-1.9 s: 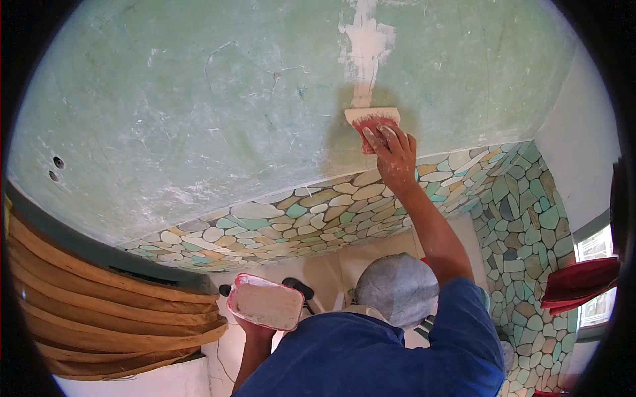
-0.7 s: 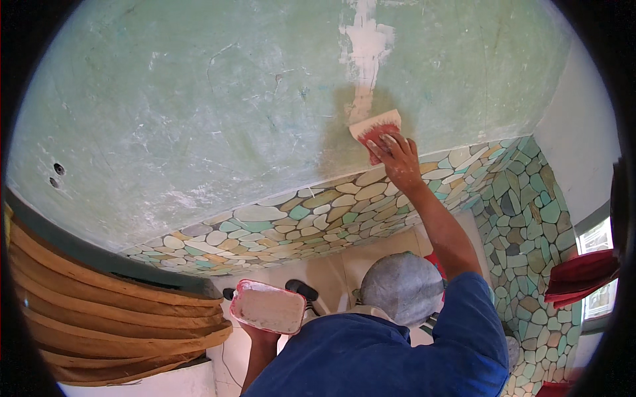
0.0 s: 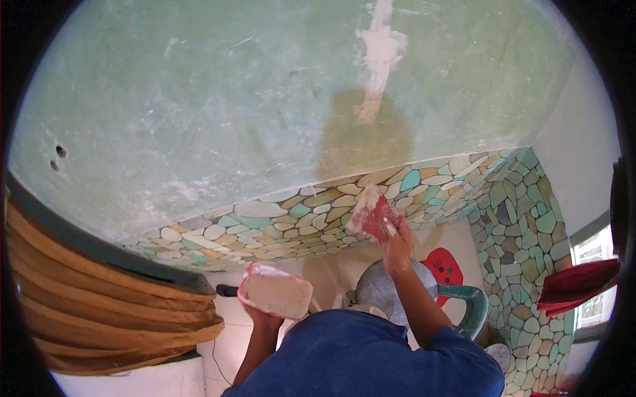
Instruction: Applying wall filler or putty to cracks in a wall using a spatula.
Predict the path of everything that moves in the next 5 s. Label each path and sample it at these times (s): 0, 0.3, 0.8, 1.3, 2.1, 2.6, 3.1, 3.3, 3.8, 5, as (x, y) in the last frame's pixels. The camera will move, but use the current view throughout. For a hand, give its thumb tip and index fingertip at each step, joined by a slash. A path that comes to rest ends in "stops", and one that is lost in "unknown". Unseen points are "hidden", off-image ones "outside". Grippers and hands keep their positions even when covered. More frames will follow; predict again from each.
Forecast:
red plastic putty spatula: (374, 214) (361, 236) (323, 269) (311, 277) (322, 270) (369, 238) (388, 182) (382, 157) (389, 190) (386, 164)
red rectangular tub of putty: (275, 292) (296, 265) (292, 271) (281, 277) (285, 276) (284, 284) (269, 296) stops
left hand: (243, 283)/(260, 270) (251, 260)/(279, 240) (242, 263)/(271, 238) (230, 273)/(257, 245) (236, 272)/(265, 245) (236, 282)/(260, 259) (228, 293)/(248, 275) (223, 298)/(242, 278) (226, 293)/(245, 277) (229, 293)/(247, 278)
right hand: (384, 221)/(385, 209) (377, 241)/(374, 230) (334, 278)/(339, 273) (325, 286)/(328, 279) (338, 276)/(337, 265) (385, 240)/(379, 233) (393, 177)/(386, 174) (390, 143)/(384, 143) (396, 187)/(392, 184) (393, 160)/(390, 155)

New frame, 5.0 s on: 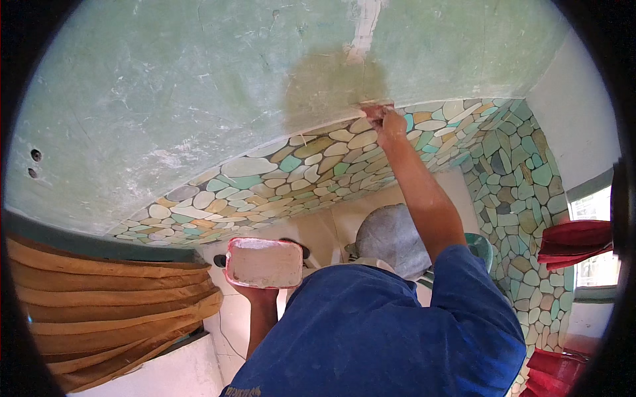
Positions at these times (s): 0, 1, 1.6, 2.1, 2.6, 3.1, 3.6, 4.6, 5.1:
red plastic putty spatula: (376, 110) (360, 66) (367, 64) (366, 127) (366, 88) (377, 57) (383, 101) (386, 102) (303, 218)
red rectangular tub of putty: (264, 263) (263, 263) (263, 262) (263, 264) (264, 261) (267, 255) (265, 255) (262, 257) (270, 230)
left hand: (225, 265)/(242, 245) (225, 263)/(241, 244) (226, 263)/(241, 245) (226, 263)/(241, 246) (227, 262)/(243, 243) (231, 256)/(245, 237) (228, 257)/(241, 236) (225, 260)/(238, 239) (221, 238)/(238, 206)
right hand: (382, 105)/(378, 101) (376, 61)/(368, 57) (378, 63)/(374, 60) (376, 120)/(371, 117) (377, 79)/(373, 76) (391, 54)/(386, 52) (397, 107)/(395, 97) (386, 119)/(381, 100) (318, 226)/(311, 215)

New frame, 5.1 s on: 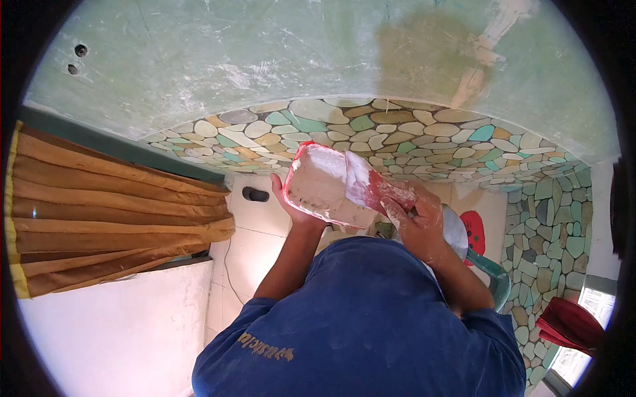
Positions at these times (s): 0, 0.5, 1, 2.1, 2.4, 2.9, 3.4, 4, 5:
red plastic putty spatula: (376, 189) (362, 202) (398, 180) (447, 91) (489, 81) (465, 98) (464, 95) (461, 105) (483, 68)
red rectangular tub of putty: (329, 186) (321, 194) (324, 195) (294, 216) stops
left hand: (272, 175)/(304, 149) (258, 186)/(297, 155) (266, 187)/(297, 160) (252, 210)/(273, 189) (252, 207)/(275, 188) (254, 204)/(276, 186) stops
right hand: (388, 203)/(385, 189) (379, 217)/(375, 204) (416, 189)/(418, 174) (446, 112)/(445, 93) (484, 105)/(488, 83) (464, 119)/(462, 96) (463, 118)/(463, 94) (461, 126)/(461, 102) (484, 94)/(482, 69)

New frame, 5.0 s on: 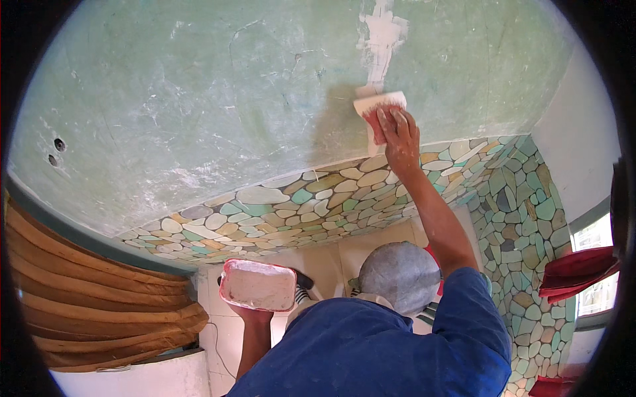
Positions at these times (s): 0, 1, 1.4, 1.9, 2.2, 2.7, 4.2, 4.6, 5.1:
red plastic putty spatula: (381, 110) (387, 211) (389, 198) (402, 154) (372, 118) (376, 118) (325, 245) (337, 243) (342, 237)
red rectangular tub of putty: (258, 286) (258, 271) (261, 271) (255, 279) (252, 280) (253, 273) (281, 252) (277, 257) (281, 250)
left hand: (223, 281)/(239, 265) (226, 269)/(245, 252) (229, 268)/(247, 251) (226, 276)/(244, 260) (223, 277)/(241, 261) (222, 270)/(239, 255) (219, 255)/(252, 221) (213, 263)/(248, 224) (221, 258)/(254, 222)
right hand: (390, 133)/(379, 113) (391, 213)/(388, 207) (397, 207)/(392, 200) (397, 168)/(402, 152) (358, 139)/(367, 118) (371, 146)/(375, 120) (347, 257)/(342, 246) (352, 255)/(348, 244) (360, 245)/(356, 233)

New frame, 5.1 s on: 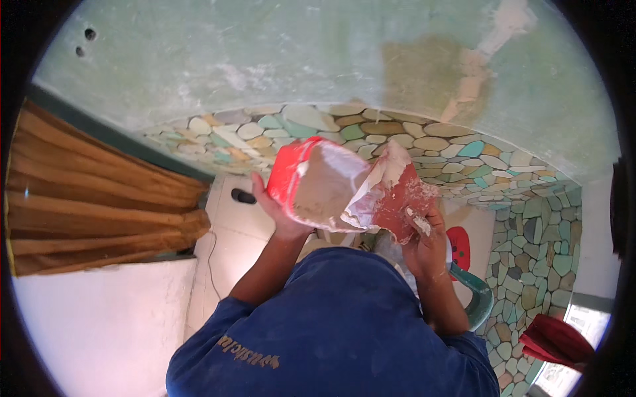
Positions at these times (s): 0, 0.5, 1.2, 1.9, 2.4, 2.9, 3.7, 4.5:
red plastic putty spatula: (393, 195) (486, 130) (465, 83) (450, 85) (443, 86) (445, 78) (489, 51) (459, 47)
red rectangular tub of putty: (320, 185) (285, 207) (271, 211) (272, 210) (280, 209) (285, 206) (279, 199) (285, 203)
left hand: (247, 175)/(299, 144) (230, 200)/(257, 175) (224, 207)/(246, 186) (227, 204)/(248, 185) (233, 201)/(255, 182) (240, 195)/(261, 179) (240, 186)/(264, 170) (245, 191)/(269, 174)
right hand: (408, 212)/(409, 197) (477, 151)/(487, 134) (463, 121)/(466, 93) (451, 118)/(446, 93) (440, 114)/(436, 88) (445, 108)/(440, 83) (485, 88)/(484, 57) (459, 78)/(453, 53)

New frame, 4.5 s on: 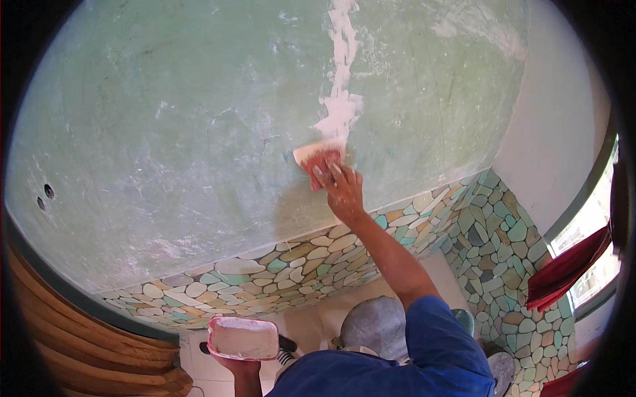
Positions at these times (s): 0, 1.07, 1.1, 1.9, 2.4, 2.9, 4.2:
red plastic putty spatula: (321, 160) (337, 126) (338, 132) (304, 267) (271, 308) (198, 392) (188, 396)
red rectangular tub of putty: (243, 338) (240, 332) (241, 329) (223, 340) (228, 358) (202, 383) (188, 390)
left hand: (209, 337)/(222, 320) (207, 340)/(218, 321) (209, 338)/(220, 321) (223, 354)/(240, 340) (197, 360)/(207, 344) (183, 393)/(191, 372) outside/(190, 384)
right hand: (331, 184)/(317, 169) (348, 160)/(332, 138) (347, 164)/(330, 144) (322, 261)/(308, 258) (285, 307)/(275, 299) outside/(194, 388) outside

